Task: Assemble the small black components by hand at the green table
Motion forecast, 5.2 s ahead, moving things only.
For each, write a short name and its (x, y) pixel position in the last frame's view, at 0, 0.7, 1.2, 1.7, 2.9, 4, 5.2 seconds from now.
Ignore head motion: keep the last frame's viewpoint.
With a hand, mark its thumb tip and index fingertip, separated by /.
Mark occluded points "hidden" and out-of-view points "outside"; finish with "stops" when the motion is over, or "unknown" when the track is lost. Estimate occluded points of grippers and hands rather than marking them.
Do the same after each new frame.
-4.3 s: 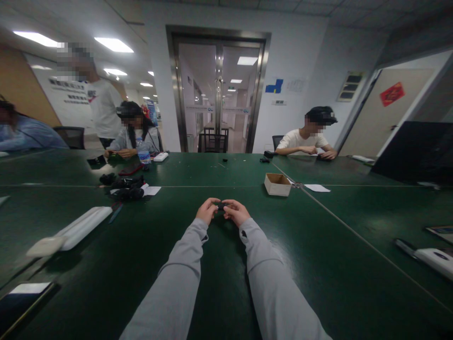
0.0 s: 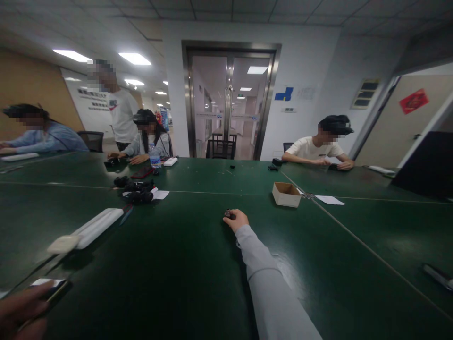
right hand: (224, 218)/(225, 214) (224, 218)/(226, 214) (227, 216)/(226, 215) (226, 218)/(225, 214) (229, 215)/(231, 207) (231, 208)/(233, 209) (231, 209)/(233, 209)

